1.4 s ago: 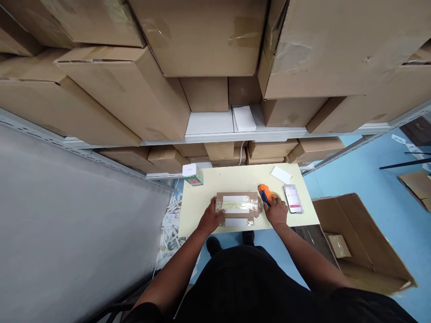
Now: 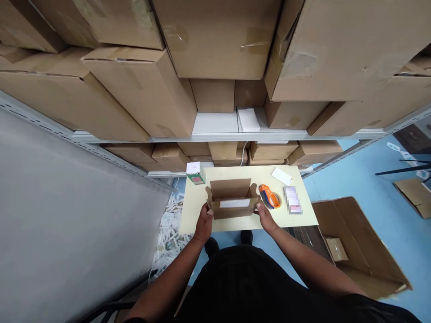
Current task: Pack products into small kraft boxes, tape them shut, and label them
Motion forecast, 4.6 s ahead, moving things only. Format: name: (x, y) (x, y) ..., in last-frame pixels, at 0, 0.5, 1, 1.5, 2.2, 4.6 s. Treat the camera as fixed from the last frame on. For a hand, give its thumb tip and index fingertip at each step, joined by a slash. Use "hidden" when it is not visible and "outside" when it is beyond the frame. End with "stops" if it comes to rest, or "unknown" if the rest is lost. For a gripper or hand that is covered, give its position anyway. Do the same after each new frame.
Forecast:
small kraft box: (233, 200) (231, 206) (232, 207) (201, 257) outside outside
right hand: (257, 203)/(251, 200) (257, 205)/(252, 205) (252, 206)/(250, 202) (222, 235)/(219, 227) outside outside

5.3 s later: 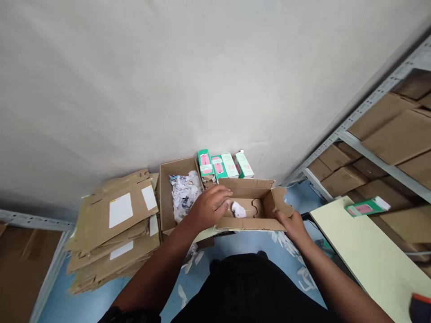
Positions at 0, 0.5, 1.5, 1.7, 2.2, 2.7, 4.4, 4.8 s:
small kraft box: (249, 206) (314, 220) (380, 229) (378, 230) (384, 229) (383, 228) (362, 237) (336, 224)
green and white product carton: (368, 207) (368, 207) (368, 207) (368, 207) (364, 195) (388, 197) (363, 234) (340, 221)
small white paper wad: (238, 210) (309, 222) (375, 220) (373, 220) (382, 222) (382, 222) hidden hidden
left hand: (228, 200)/(234, 195) (297, 214)/(285, 202) (362, 214)/(357, 210) (370, 200)/(363, 198) (380, 200)/(374, 192) (394, 183)/(384, 179) (368, 226)/(358, 223) (349, 226)/(340, 227)
right hand: (275, 210)/(274, 212) (345, 238)/(337, 236) (399, 257)/(389, 256) (399, 255)/(389, 254) (424, 261)/(419, 263) outside (401, 258)/(390, 257) (378, 235)/(370, 236)

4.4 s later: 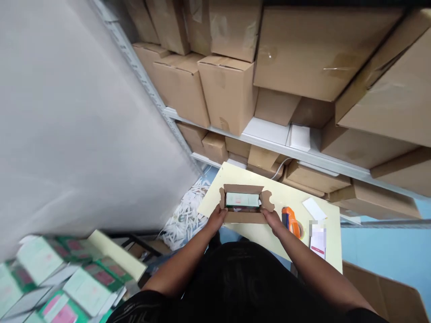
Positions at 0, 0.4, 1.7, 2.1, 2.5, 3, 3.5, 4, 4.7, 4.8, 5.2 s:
small kraft box: (244, 204) (214, 220) outside outside outside outside outside (119, 317) (235, 222) (241, 216) (248, 201)
green and white product carton: (242, 201) (212, 217) outside outside outside outside outside (121, 313) (235, 219) (242, 211) (248, 198)
crumpled printed paper wad: hidden hidden hidden hidden hidden outside outside outside (229, 220) (237, 210) (243, 193)
left hand: (227, 207)/(226, 204) (194, 246)/(197, 243) outside unknown
right hand: (261, 210)/(260, 209) (232, 216)/(234, 214) outside outside outside outside outside outside (256, 237)/(255, 232) (260, 229)/(260, 225) unknown

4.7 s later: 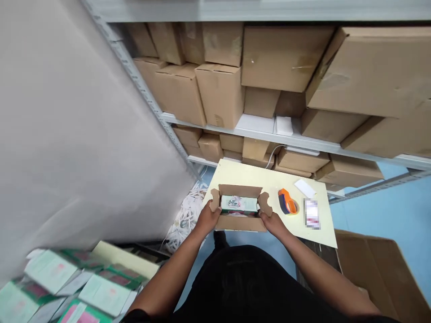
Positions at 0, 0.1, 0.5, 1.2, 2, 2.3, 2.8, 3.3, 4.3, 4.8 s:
small kraft box: (240, 207) (244, 200) (246, 183) (251, 178) (249, 182) stops
orange and blue tape dispenser: (287, 202) (287, 202) (287, 202) (287, 202) (286, 202) (284, 201) (268, 186) (255, 187) (252, 188) (251, 188)
green and white product carton: (239, 205) (244, 196) (247, 182) (251, 181) hidden hidden hidden hidden hidden hidden
crumpled printed paper wad: (234, 203) (240, 194) (243, 179) (247, 179) hidden hidden hidden hidden hidden hidden
left hand: (221, 208)/(215, 201) (225, 198)/(220, 192) (232, 184)/(232, 175) (236, 171)/(237, 175) (238, 180)/(239, 178) (238, 181)/(242, 179) (239, 184)/(242, 181) (242, 178)/(244, 183) (232, 180)/(233, 182) (243, 194)/(241, 177)

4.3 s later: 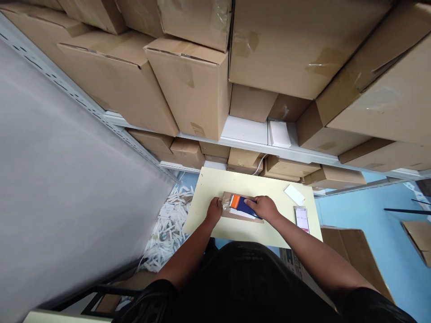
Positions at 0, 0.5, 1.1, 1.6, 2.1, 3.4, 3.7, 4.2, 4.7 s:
small kraft box: (241, 209) (243, 209) (244, 207) (245, 205) (245, 206) (248, 196) (248, 196) (248, 196) (243, 192)
orange and blue tape dispenser: (244, 205) (243, 206) (281, 213) (274, 214) (276, 219) (273, 212) (271, 213) (278, 228) (265, 232)
left hand: (219, 199)/(221, 200) (235, 218)/(230, 197) (234, 217)/(229, 196) (234, 216)/(230, 195) (233, 217)/(227, 195) (227, 198)/(225, 195) (255, 210)/(255, 210) (289, 212)/(282, 216) (272, 202)/(269, 200)
right hand: (244, 199)/(252, 208) (242, 200)/(250, 206) (282, 206)/(293, 217) (271, 206)/(281, 213) (284, 219)/(281, 226) (272, 214)/(276, 213) (276, 218)/(277, 220) (291, 228)/(290, 235) (277, 223)/(270, 231)

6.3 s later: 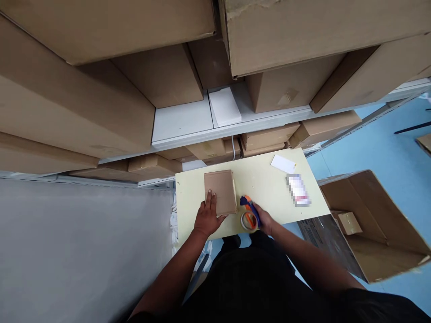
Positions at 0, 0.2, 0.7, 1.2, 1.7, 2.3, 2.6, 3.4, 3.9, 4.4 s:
small kraft box: (220, 192) (220, 192) (219, 198) (221, 196) (220, 193) (223, 191) (225, 196) (222, 197) (216, 200) (226, 201)
orange and blue tape dispenser: hidden (248, 218) (250, 191) (263, 213) (254, 196) (263, 212) (249, 202) (251, 222) (247, 194) (252, 198)
left hand: (225, 214)/(215, 194) (229, 212)/(216, 194) (214, 212)/(210, 189) (218, 211)/(210, 189) (214, 215)/(212, 194) (221, 208)/(213, 189) (229, 220)/(218, 198) (238, 216)/(223, 198) (224, 216)/(214, 195) (231, 230)/(223, 206)

